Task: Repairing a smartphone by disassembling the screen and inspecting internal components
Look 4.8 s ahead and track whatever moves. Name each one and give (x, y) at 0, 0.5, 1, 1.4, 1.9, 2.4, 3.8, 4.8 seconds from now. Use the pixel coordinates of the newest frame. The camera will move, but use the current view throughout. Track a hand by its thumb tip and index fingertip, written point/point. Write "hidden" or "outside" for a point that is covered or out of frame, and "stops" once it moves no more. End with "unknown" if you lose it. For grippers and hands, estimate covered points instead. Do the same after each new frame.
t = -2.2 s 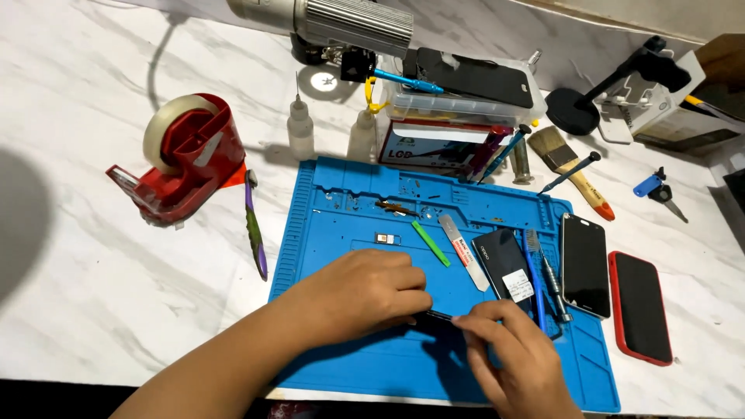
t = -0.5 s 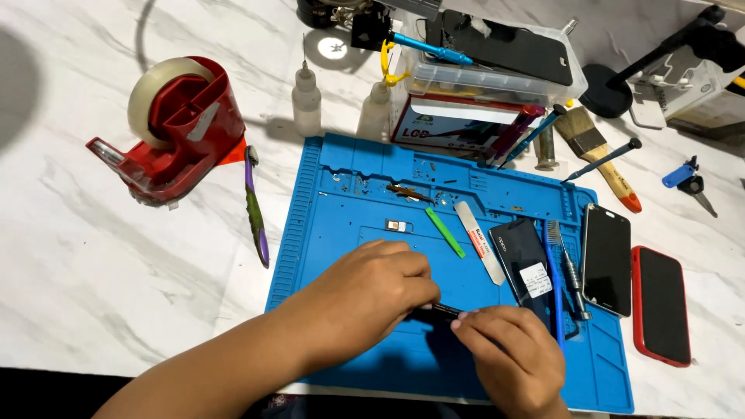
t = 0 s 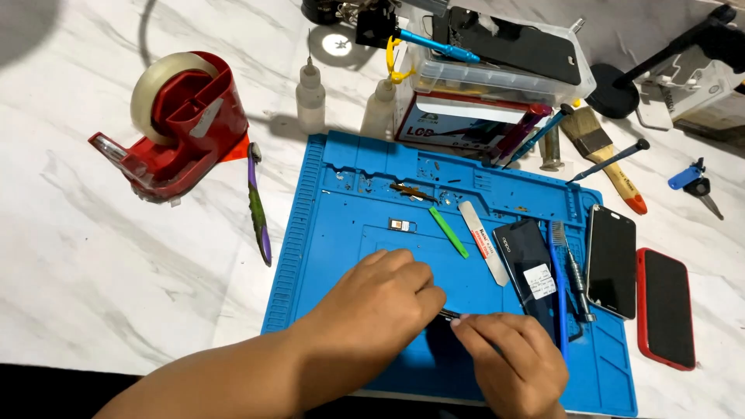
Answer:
dark smartphone under repair: (443, 318) (443, 318) (441, 319) (446, 316) (446, 316) (443, 314) (465, 311) (461, 293)
left hand: (421, 311)/(418, 318) (423, 315)/(419, 317) (420, 311)/(418, 319) (413, 313)/(413, 316) (416, 311)/(415, 316) (425, 305)/(426, 310) (442, 305)/(437, 314) (439, 284)/(435, 296)
right hand: (460, 332)/(453, 326) (456, 327)/(453, 316) (472, 333)/(451, 319) (464, 317)/(468, 317) (464, 320)/(469, 320) (456, 315)/(456, 308) (473, 305)/(469, 306) (473, 301)/(458, 279)

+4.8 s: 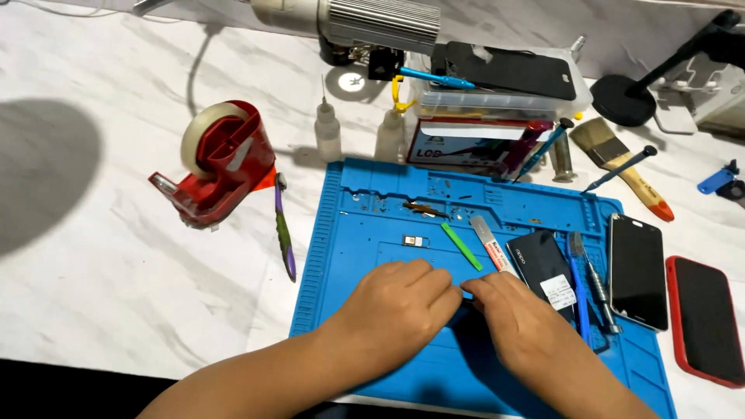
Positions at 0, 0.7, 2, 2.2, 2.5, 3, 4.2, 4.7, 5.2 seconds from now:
left hand: (443, 292)/(440, 304) (450, 290)/(446, 299) (461, 290)/(451, 296) (461, 290)/(447, 298) (449, 287)/(449, 300) (450, 294)/(442, 306) (443, 296)/(449, 297) (460, 301)/(460, 288) (451, 269)/(450, 253)
right hand: (479, 309)/(465, 289) (479, 313)/(466, 299) (477, 313)/(465, 296) (479, 313)/(468, 296) (484, 315)/(470, 304) stops

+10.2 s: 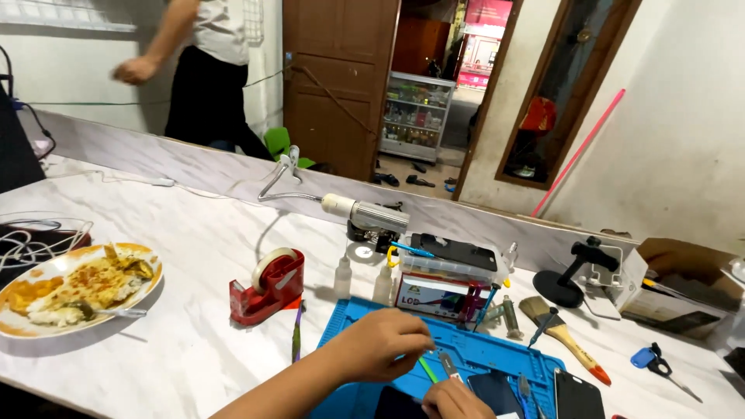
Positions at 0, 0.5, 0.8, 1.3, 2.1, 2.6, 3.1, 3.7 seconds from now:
dark smartphone under repair: (404, 406) (409, 402) (416, 404) (419, 406) (423, 410) (425, 414) hidden hidden
left hand: (420, 347)/(432, 348) (409, 393)/(403, 387) (406, 395)/(403, 393) (407, 392)/(412, 395) (402, 402)/(406, 398) (408, 404)/(411, 402) (417, 398)/(407, 396) (408, 388)/(402, 390)

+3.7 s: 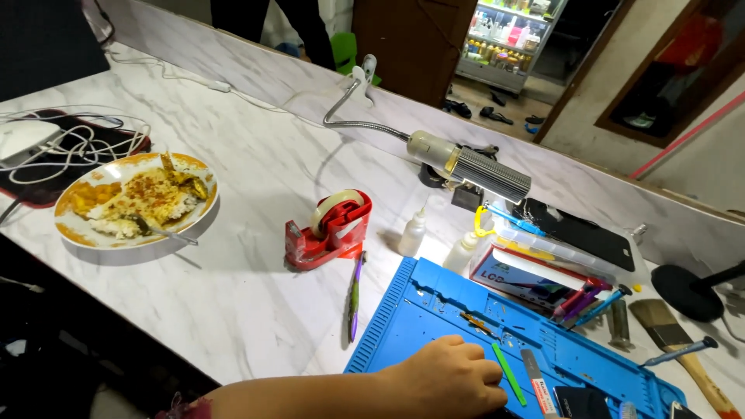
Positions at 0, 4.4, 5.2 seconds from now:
left hand: (492, 399)/(485, 401) outside outside
right hand: (487, 398)/(483, 400) outside outside

